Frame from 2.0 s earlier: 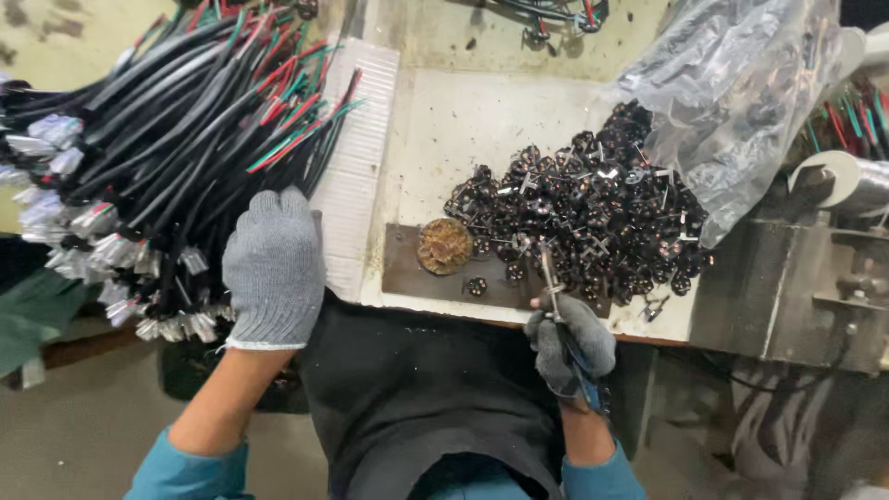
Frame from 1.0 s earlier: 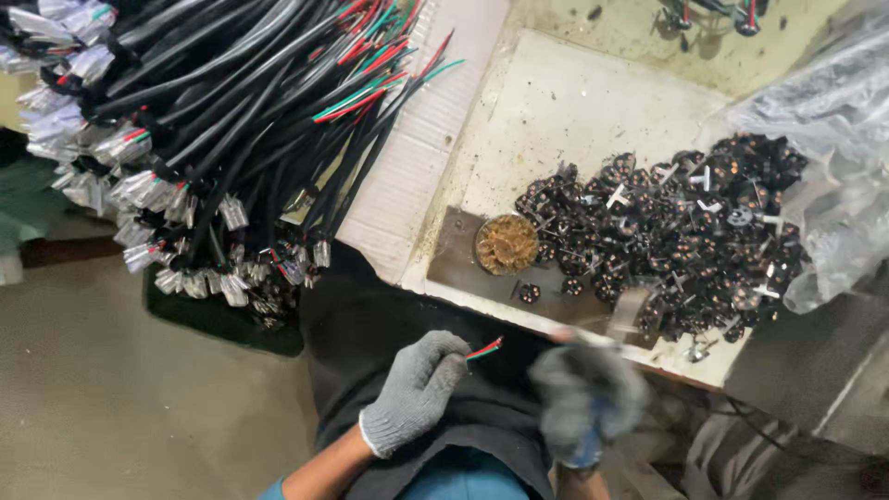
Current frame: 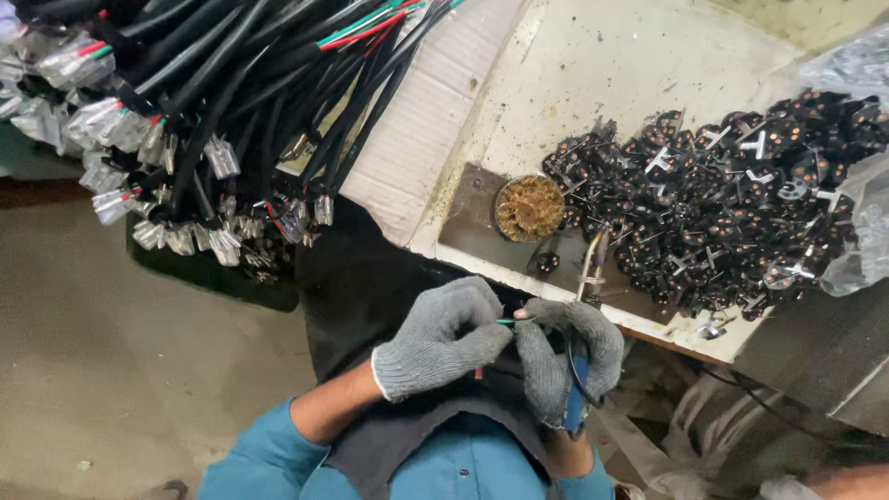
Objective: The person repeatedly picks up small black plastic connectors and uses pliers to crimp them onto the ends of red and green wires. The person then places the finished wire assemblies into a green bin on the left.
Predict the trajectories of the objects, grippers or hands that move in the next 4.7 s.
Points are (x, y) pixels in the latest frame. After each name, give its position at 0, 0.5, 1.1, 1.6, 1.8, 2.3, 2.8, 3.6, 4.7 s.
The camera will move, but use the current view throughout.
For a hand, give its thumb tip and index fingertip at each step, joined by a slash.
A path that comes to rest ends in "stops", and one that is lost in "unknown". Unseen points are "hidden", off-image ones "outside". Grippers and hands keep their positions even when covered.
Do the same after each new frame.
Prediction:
blue-handled soldering iron: (579, 333) (580, 336) (564, 353) (549, 297) (579, 329) (584, 354) stops
black cable with red and green wires: (479, 331) (486, 328) (471, 301) (479, 251) (465, 283) (477, 302) (478, 303) (480, 300) (484, 306)
small round black connector: (547, 261) (547, 261) (547, 261) (525, 259) (517, 261) (518, 272) stops
left hand: (503, 336)/(490, 334) (501, 338)/(498, 321) (486, 296)/(479, 285) (503, 248)/(494, 231) (480, 276)/(473, 265) (511, 304)/(497, 281) (511, 304)/(497, 283) (516, 301)/(497, 279) (522, 301)/(501, 285)
right hand: (525, 324)/(572, 313) (530, 324)/(583, 309) (514, 328)/(523, 331) (529, 273)/(543, 265) (609, 315)/(595, 289) (578, 354)/(582, 327) (574, 344)/(573, 316) (580, 339)/(580, 314) (580, 343)/(580, 316)

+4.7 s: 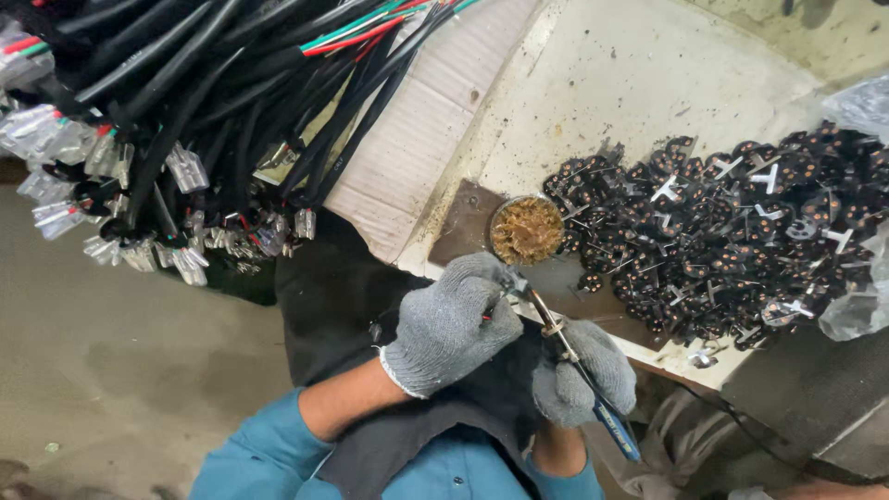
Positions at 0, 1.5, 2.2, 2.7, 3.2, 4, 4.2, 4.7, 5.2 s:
blue-handled soldering iron: (576, 364) (545, 363) (621, 361) (596, 357) (654, 402) (583, 360) (550, 354) (599, 345) (597, 333)
black cable with red and green wires: (476, 317) (474, 306) (482, 288) (445, 290) (454, 298) (474, 320) (478, 321) (475, 315) (456, 296)
small round black connector: (513, 283) (509, 278) (515, 262) (477, 258) (484, 266) (505, 289) (499, 298) stops
left hand: (516, 313)/(495, 296) (510, 296)/(489, 286) (513, 284)/(495, 270) (475, 274)/(458, 270) (479, 286)/(464, 276) (487, 341)/(500, 312) (489, 340)/(497, 318) (492, 320)/(490, 308) (488, 282)/(473, 279)
right hand: (572, 359)/(573, 329) (548, 341)/(548, 318) (612, 363)/(605, 337) (591, 358)/(630, 318) (650, 395)/(666, 354) (552, 350)/(569, 330) (533, 325)/(544, 310) (554, 317)/(616, 311) (563, 301)/(582, 298)

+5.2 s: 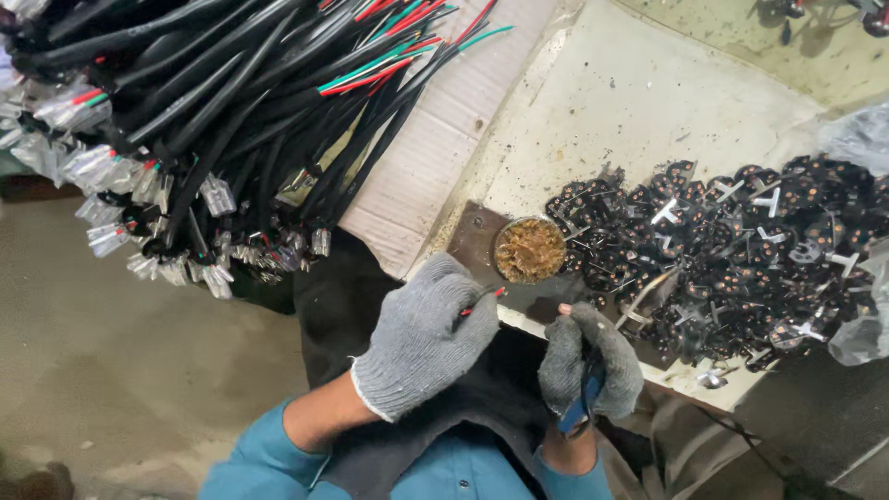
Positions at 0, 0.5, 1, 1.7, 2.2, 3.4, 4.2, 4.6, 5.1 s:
blue-handled soldering iron: (606, 350) (545, 335) (541, 324) (554, 322) (585, 379) (553, 394) (573, 388) (554, 383) (558, 382)
black cable with red and green wires: (464, 312) (470, 308) (482, 297) (486, 299) (484, 307) (486, 316) (491, 310) stops
small round black connector: (503, 309) (506, 304) (514, 293) (511, 285) (508, 295) (507, 304) (512, 298) stops
left hand: (495, 299)/(480, 296) (485, 316)/(482, 305) (499, 294)/(504, 283) (510, 306)/(493, 297) (508, 313)/(490, 303) (514, 331)/(492, 315) (518, 333)/(506, 308) (514, 322)/(494, 305) (511, 314)/(493, 302)
right hand: (572, 318)/(590, 315) (495, 326)/(530, 307) (505, 302)/(524, 295) (522, 301)/(540, 292) (577, 369)/(574, 346) (555, 372)/(557, 356) (558, 378)/(565, 352) (541, 363)/(546, 345) (552, 359)/(551, 333)

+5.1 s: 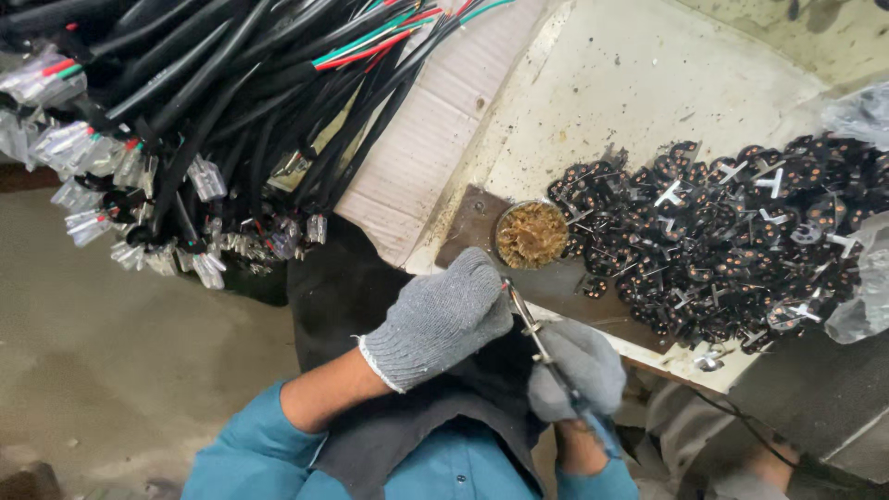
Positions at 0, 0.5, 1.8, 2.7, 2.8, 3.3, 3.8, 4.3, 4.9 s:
blue-handled soldering iron: (556, 369) (596, 354) (594, 341) (603, 316) (604, 318) (596, 340) (601, 323) (580, 306) (563, 297)
black cable with red and green wires: (485, 296) (485, 283) (479, 277) (471, 271) (470, 272) (471, 273) (472, 274) (469, 274) (410, 344)
small round black connector: (504, 283) (507, 272) (500, 266) (488, 257) (489, 258) (491, 258) (493, 260) (489, 260) (477, 298)
small round black connector: hidden hidden (572, 292) (584, 271) (586, 273) (566, 279) (580, 277) (564, 273) hidden
left hand: (509, 302)/(491, 290) (505, 286)/(490, 274) (498, 281)/(481, 275) (487, 269)/(470, 262) (487, 270)/(469, 266) (491, 275)/(472, 268) (489, 272)/(472, 267) (484, 271)/(468, 265) (408, 340)/(429, 317)
right hand: (550, 347)/(549, 321) (573, 333)/(567, 320) (578, 305)/(591, 300) (587, 286)/(614, 267) (578, 287)/(604, 271) (571, 300)/(588, 291) (564, 284)/(589, 280) (564, 282)/(569, 269) (552, 269)/(561, 258)

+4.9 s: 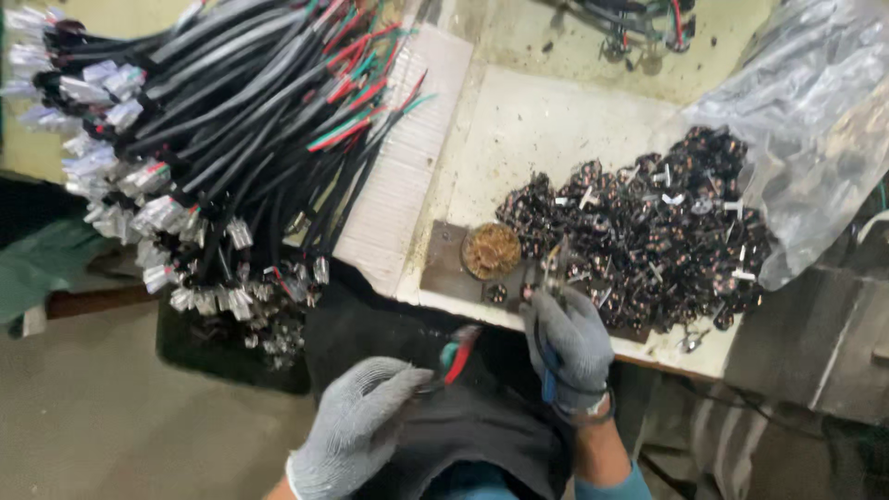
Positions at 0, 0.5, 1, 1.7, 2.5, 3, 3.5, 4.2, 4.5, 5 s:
blue-handled soldering iron: (547, 326) (573, 339) (613, 334) (546, 371) (567, 366) (588, 368) (587, 361) (593, 350) (569, 355) (584, 377)
black cable with red and green wires: (358, 183) (334, 178) (311, 172) (460, 387) (476, 398) (481, 378) (490, 399) (483, 374) (452, 324) (454, 334)
left hand: (412, 383)/(427, 357) (440, 163)/(413, 109) (351, 158)/(344, 161) (468, 384)/(475, 376) (478, 382)/(487, 403) (495, 369)/(496, 368) (507, 418)/(504, 396) (503, 373)/(496, 363) (476, 322)/(469, 313) (476, 334)/(467, 323)
right hand: (534, 305)/(536, 291) (562, 316)/(564, 302) (588, 322)/(605, 299) (526, 378)/(556, 349) (518, 370)/(562, 327) (530, 373)/(557, 354) (533, 373)/(578, 336) (543, 350)/(591, 321) (530, 330)/(554, 316) (571, 354)/(571, 340)

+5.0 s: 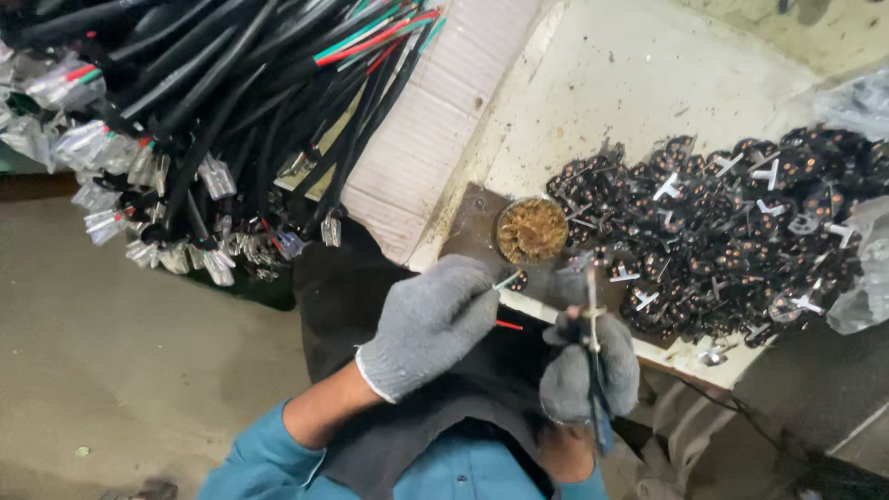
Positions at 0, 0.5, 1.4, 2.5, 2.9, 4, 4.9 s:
blue-handled soldering iron: (596, 354) (591, 377) (589, 365) (588, 369) (555, 372) (603, 339) (599, 355)
black cable with red and green wires: (472, 301) (483, 313) (483, 305) (486, 309) (482, 308) (486, 289) (489, 304)
left hand: (494, 300)/(486, 285) (505, 315)/(497, 299) (507, 301)/(495, 295) (514, 308)/(496, 303) (513, 309)/(493, 301) (513, 282)/(497, 275) (514, 304)/(496, 300)
right hand: (588, 328)/(589, 312) (568, 363)/(579, 335) (573, 356)/(577, 327) (564, 360)/(573, 332) (539, 355)/(550, 338) (584, 322)/(581, 305) (572, 346)/(582, 311)

